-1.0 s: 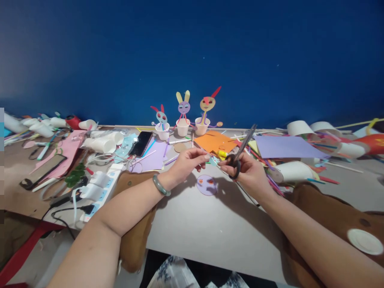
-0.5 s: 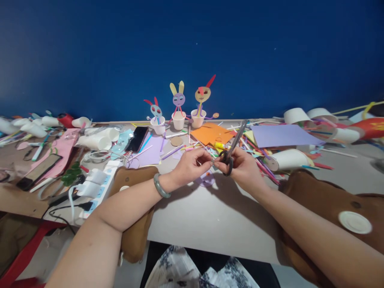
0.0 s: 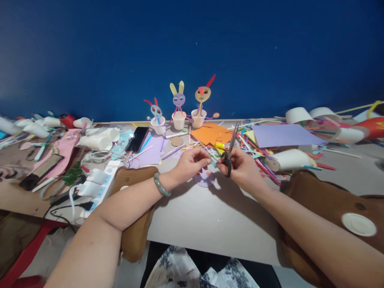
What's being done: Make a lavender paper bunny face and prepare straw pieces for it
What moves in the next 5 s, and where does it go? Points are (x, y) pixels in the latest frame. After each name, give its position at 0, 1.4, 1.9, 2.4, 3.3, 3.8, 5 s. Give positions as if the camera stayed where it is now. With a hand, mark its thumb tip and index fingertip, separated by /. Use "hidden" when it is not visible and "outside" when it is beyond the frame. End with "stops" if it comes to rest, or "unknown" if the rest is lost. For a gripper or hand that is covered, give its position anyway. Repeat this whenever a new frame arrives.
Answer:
black-handled scissors: (230, 151) (235, 150) (225, 157) (215, 164) stops
small light blue paper piece: (214, 160) (212, 156) (190, 135) (189, 135) (190, 135) (190, 136) (192, 138)
left hand: (214, 160)/(208, 161) (214, 155)/(205, 157) (194, 136)/(187, 139) (192, 135)/(184, 138) (193, 135)/(185, 139) (193, 136)/(186, 139) (194, 137)/(187, 141)

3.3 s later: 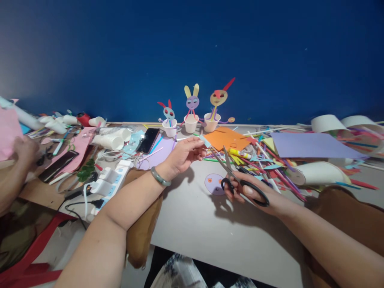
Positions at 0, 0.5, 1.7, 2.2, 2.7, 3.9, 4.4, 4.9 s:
small light blue paper piece: (205, 141) (205, 141) (207, 143) (211, 148) (214, 151) (215, 154) stops
left hand: (208, 141)/(199, 144) (208, 142)/(200, 144) (210, 143)/(201, 146) (215, 147)/(205, 151) (218, 153)/(209, 155) (222, 157)/(212, 161) (222, 158)/(209, 161) (222, 158)/(208, 161)

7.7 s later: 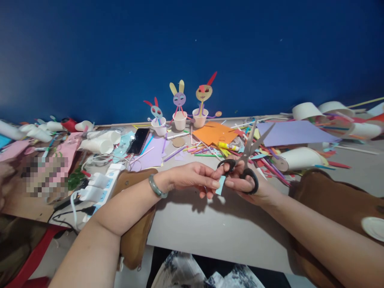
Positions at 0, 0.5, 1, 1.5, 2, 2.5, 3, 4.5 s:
black-handled scissors: (247, 156) (241, 156) (238, 155) (240, 153) (242, 154) (242, 154) (243, 155) (236, 157)
small light blue paper piece: (220, 185) (215, 178) (216, 174) (217, 171) stops
left hand: (227, 188)/(218, 188) (224, 171)/(215, 179) (214, 178)/(213, 177) (218, 174)/(212, 174) (221, 173)/(212, 175) (219, 174)/(213, 175) (221, 175)/(213, 176) (220, 168)/(212, 170)
right hand: (224, 179)/(223, 170) (218, 176)/(226, 167) (216, 174)/(227, 166) (217, 170)/(228, 163) (217, 169)/(228, 164) (218, 169)/(228, 163) (218, 168)/(229, 163) (213, 175)/(226, 168)

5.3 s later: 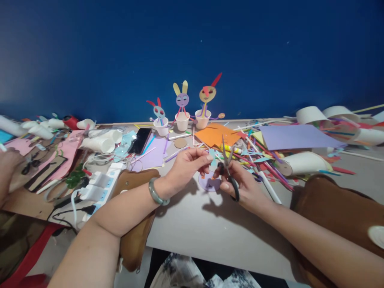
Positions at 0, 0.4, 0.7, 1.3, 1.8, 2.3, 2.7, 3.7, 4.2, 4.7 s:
black-handled scissors: (227, 166) (221, 170) stops
right hand: (217, 182)/(220, 174) (212, 188)/(223, 183) (211, 189)/(224, 184) (210, 186)/(225, 184) (208, 186)/(224, 184) (208, 186)/(224, 184) (208, 186)/(223, 184) (210, 186)/(223, 185) stops

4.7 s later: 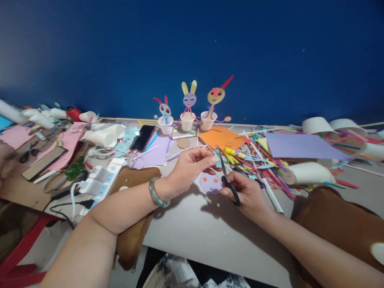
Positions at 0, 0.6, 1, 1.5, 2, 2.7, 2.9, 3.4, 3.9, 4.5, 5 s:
black-handled scissors: (224, 172) (225, 172) (225, 173) (225, 173) (270, 162) (261, 182) (258, 176) (247, 166) (247, 166) (225, 176) (223, 174)
small light blue paper piece: (217, 157) (217, 157) (216, 157) (216, 158) (229, 181) (228, 212) (226, 206) (223, 186) (224, 183) (217, 159) (218, 157)
left hand: (225, 156)/(212, 161) (224, 157)/(212, 161) (224, 158)/(212, 161) (223, 157)/(211, 160) (239, 182)/(226, 184) (242, 213)/(231, 208) (239, 200)/(228, 197) (219, 185)/(219, 187) (220, 185)/(219, 187) (223, 157)/(212, 163) (224, 159)/(213, 165)
right hand: (216, 188)/(229, 190) (217, 187)/(230, 190) (216, 188)/(232, 190) (216, 187)/(233, 189) (234, 176)/(230, 171) (236, 207)/(238, 188) (231, 197)/(235, 183) (223, 184)/(233, 173) (224, 180)/(235, 172) (218, 189)/(219, 185) (212, 188)/(225, 188)

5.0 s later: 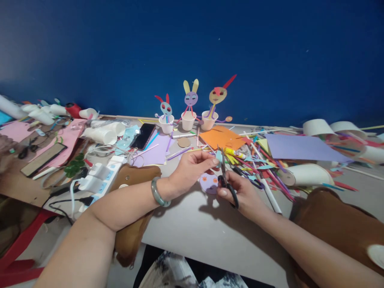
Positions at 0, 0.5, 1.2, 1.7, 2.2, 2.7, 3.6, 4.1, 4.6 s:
black-handled scissors: (224, 174) (223, 172) (223, 172) (223, 172) (224, 172) (224, 172) (224, 172) (225, 172) (242, 168)
right hand: (213, 188)/(225, 188) (212, 187)/(226, 189) (212, 186)/(225, 189) (212, 185)/(225, 189) (212, 185)/(226, 190) (213, 184)/(229, 190) (214, 184)/(228, 190) (215, 183)/(231, 189) (219, 176)/(231, 179)

